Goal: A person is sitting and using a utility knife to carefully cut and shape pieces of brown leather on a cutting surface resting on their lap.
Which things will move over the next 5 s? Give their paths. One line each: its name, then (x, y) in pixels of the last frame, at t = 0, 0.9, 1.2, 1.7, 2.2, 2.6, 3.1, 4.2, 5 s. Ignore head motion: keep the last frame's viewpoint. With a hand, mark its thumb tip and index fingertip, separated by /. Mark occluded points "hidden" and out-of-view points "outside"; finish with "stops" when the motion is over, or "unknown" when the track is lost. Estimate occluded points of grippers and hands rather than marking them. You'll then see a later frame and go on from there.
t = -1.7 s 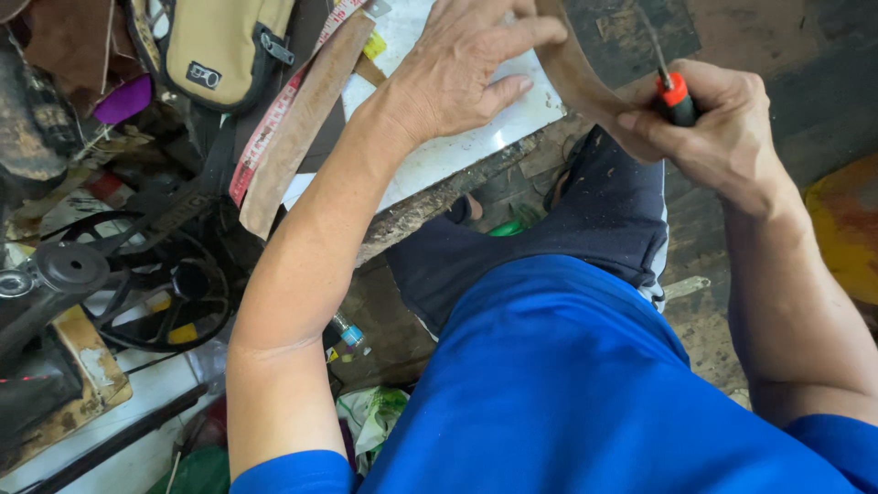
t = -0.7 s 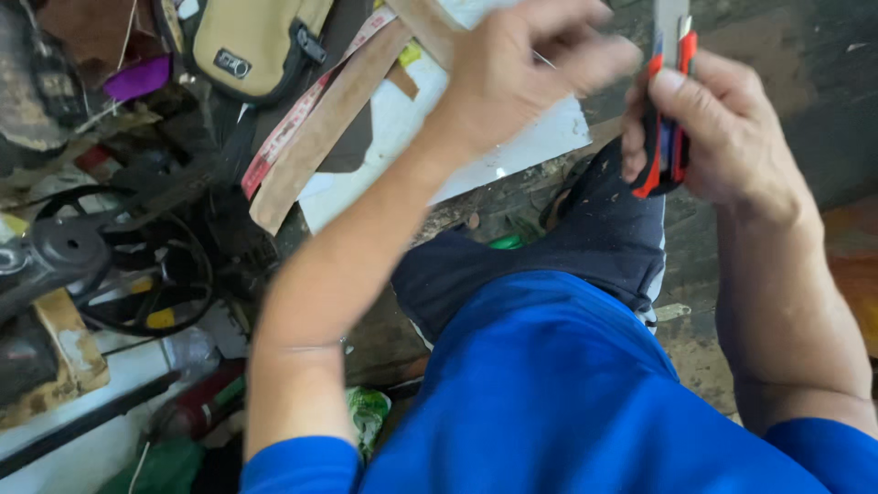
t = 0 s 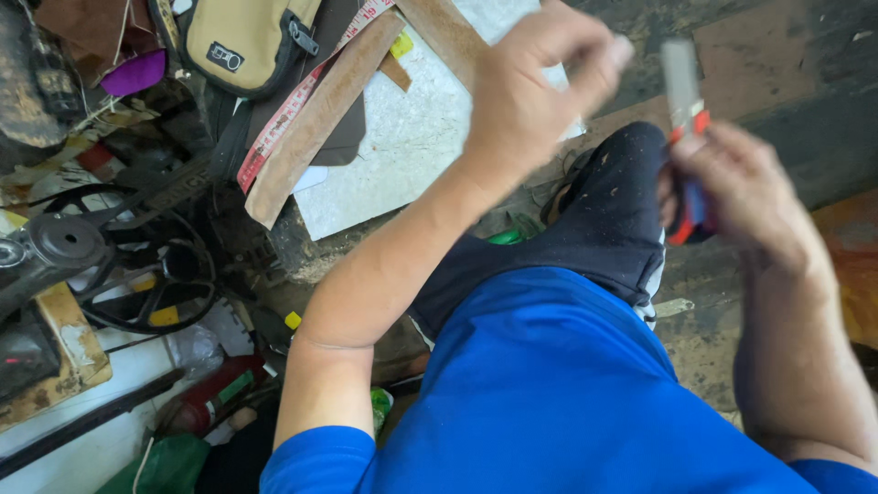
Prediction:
red and black utility knife: (689, 140) (667, 83) (659, 64) (632, 121) (621, 114) (613, 108) (596, 85) (623, 108) (608, 100)
brown leather strip: (446, 34) (452, 51) (472, 53) (460, 65) (444, 58) (430, 47) (432, 47) (461, 28) (457, 12)
left hand: (630, 57)/(599, 81) (531, 179)/(507, 94) (554, 189)/(539, 93) (516, 139)/(534, 87) (514, 124)/(538, 86) (522, 120)/(539, 85) (522, 114)/(539, 82) (525, 120)/(546, 92) (526, 111)/(545, 85)
right hand: (678, 135)/(671, 162) outside/(662, 37) (650, 90)/(671, 66) (627, 127)/(646, 130) (604, 123)/(652, 134) (593, 116)/(650, 130) (578, 96)/(627, 104) (601, 122)/(661, 124) (591, 114)/(654, 117)

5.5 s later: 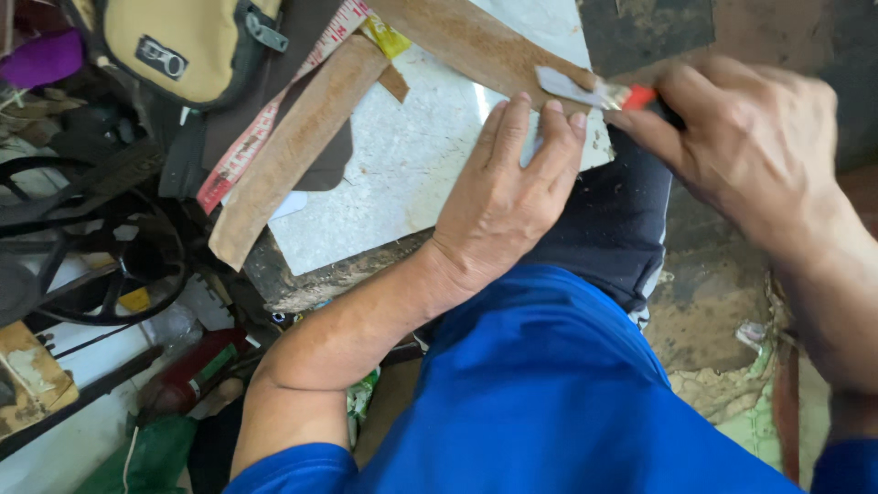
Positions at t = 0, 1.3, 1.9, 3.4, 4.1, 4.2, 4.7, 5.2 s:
red and black utility knife: (639, 97) (679, 116) (648, 123) (647, 108) (630, 50) outside (659, 123) (650, 115)
brown leather strip: (483, 47) (519, 50) (525, 59) (517, 45) (521, 49) (525, 50) (549, 58) (543, 52)
left hand: (554, 135)/(578, 111) (553, 149)/(587, 129) (562, 142)/(577, 124) (571, 133)/(579, 118) (557, 131)/(584, 122) (551, 133)/(595, 117) (562, 152)/(592, 125) (567, 142)/(587, 117)
right hand: (610, 113)/(673, 106) (666, 127)/(708, 132) (624, 138)/(694, 136) (617, 124)/(690, 123) (611, 58)/(697, 75) (647, 6)/(704, 28) (640, 141)/(703, 141) (624, 129)/(695, 130)

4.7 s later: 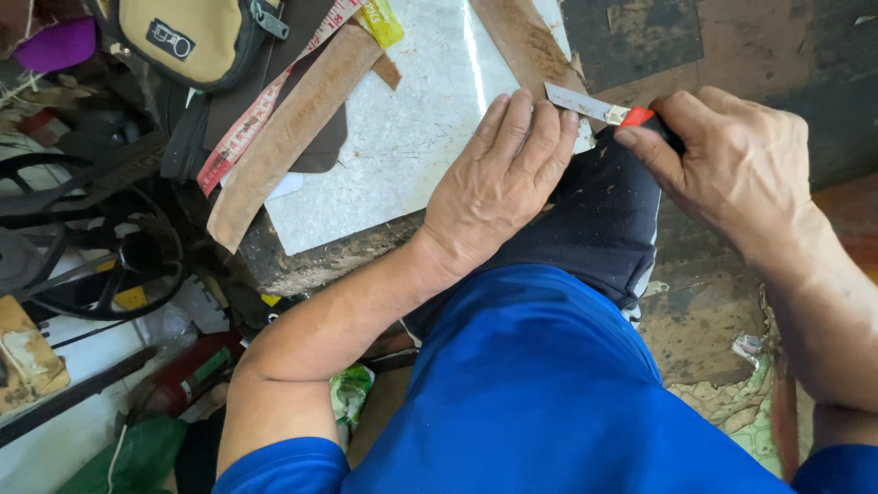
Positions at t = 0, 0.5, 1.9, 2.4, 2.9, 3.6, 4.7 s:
red and black utility knife: (639, 118) (630, 110) (611, 72) (617, 60) (701, 33) (632, 92) (618, 84)
left hand: (545, 139)/(572, 112) (549, 128)/(567, 104) (550, 117)/(565, 104) (547, 116)/(567, 102) (536, 128)/(570, 109) (542, 130)/(569, 99) (550, 119)/(565, 96)
right hand: (622, 134)/(681, 135) (607, 123)/(673, 125) (588, 94)/(671, 98) (591, 73)/(672, 76) (680, 7)/(674, 29) (606, 107)/(686, 112) (592, 101)/(668, 101)

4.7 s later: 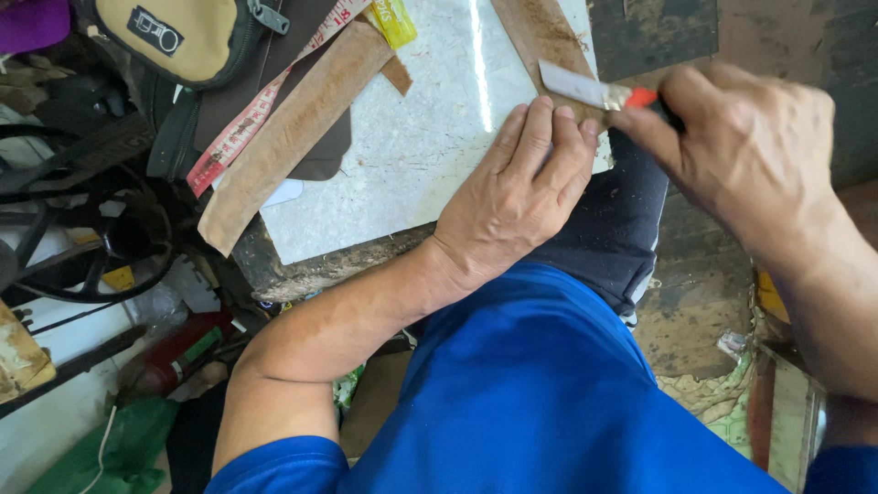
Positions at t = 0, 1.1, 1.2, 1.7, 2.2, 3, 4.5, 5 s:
red and black utility knife: (641, 97) (648, 95) (651, 96) (646, 97) (641, 87) (647, 75) (627, 48) (687, 19)
brown leather strip: (549, 49) (546, 42) (545, 47) (544, 37) (543, 36) (548, 38) (545, 31) (554, 37)
left hand: (570, 140)/(589, 117) (567, 134)/(588, 116) (568, 133)/(589, 113) (570, 132)/(591, 113) (566, 127)/(584, 112) (572, 128)/(583, 111) (565, 143)/(595, 120) (555, 195)/(588, 102)
right hand: (612, 114)/(692, 119) (613, 111)/(701, 122) (618, 107)/(693, 113) (617, 112)/(698, 116) (611, 98)/(687, 106) (615, 92)/(699, 105) (598, 59)/(685, 73) (677, 30)/(730, 79)

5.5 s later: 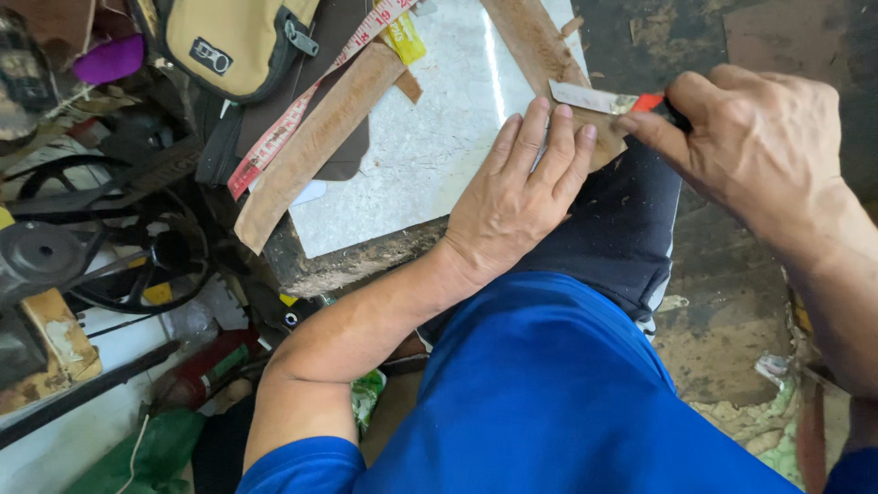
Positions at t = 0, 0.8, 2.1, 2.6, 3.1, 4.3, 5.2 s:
red and black utility knife: (649, 103) (637, 95) hidden (647, 97) (625, 85) (642, 91) (623, 78)
brown leather strip: (549, 66) (551, 63) (553, 68) (556, 64) (551, 54) (550, 54) (547, 46)
left hand: (562, 158)/(591, 128) (569, 145)/(591, 127) (558, 139)/(591, 118) (567, 148)/(589, 116) (570, 143)/(587, 116) (562, 137)/(586, 108) (564, 136)/(589, 108)

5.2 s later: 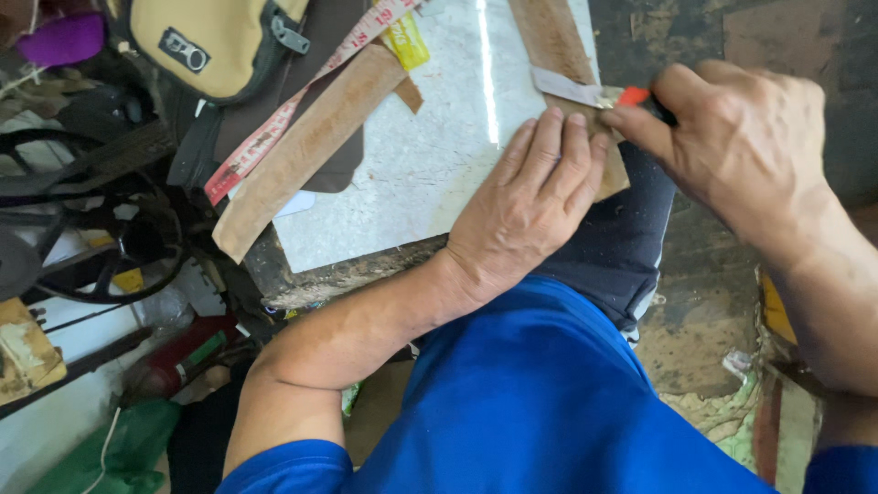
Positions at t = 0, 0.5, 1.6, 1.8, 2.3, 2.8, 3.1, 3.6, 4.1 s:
red and black utility knife: (632, 97) (641, 100) (674, 78) (681, 73) (669, 109) (671, 161) (693, 173) (691, 149) (646, 133)
brown leather strip: (561, 66) (563, 64) (571, 70) (571, 80) (573, 28) (600, 143) (605, 149) (583, 118) (578, 104)
left hand: (572, 162)/(600, 135) (573, 163)/(601, 137) (568, 167)/(608, 141) (598, 237)/(600, 150) (575, 108)/(606, 68) (590, 89)/(624, 89) (583, 96)/(578, 95) (567, 221)/(593, 146) (553, 178)/(596, 149)
right hand: (605, 122)/(696, 126) (612, 112)/(703, 120) outside/(739, 35) (658, 90)/(652, 123) (600, 145)/(619, 132) (624, 195)/(640, 193) (629, 203)/(644, 199) (672, 170)/(658, 182) (622, 137)/(685, 167)

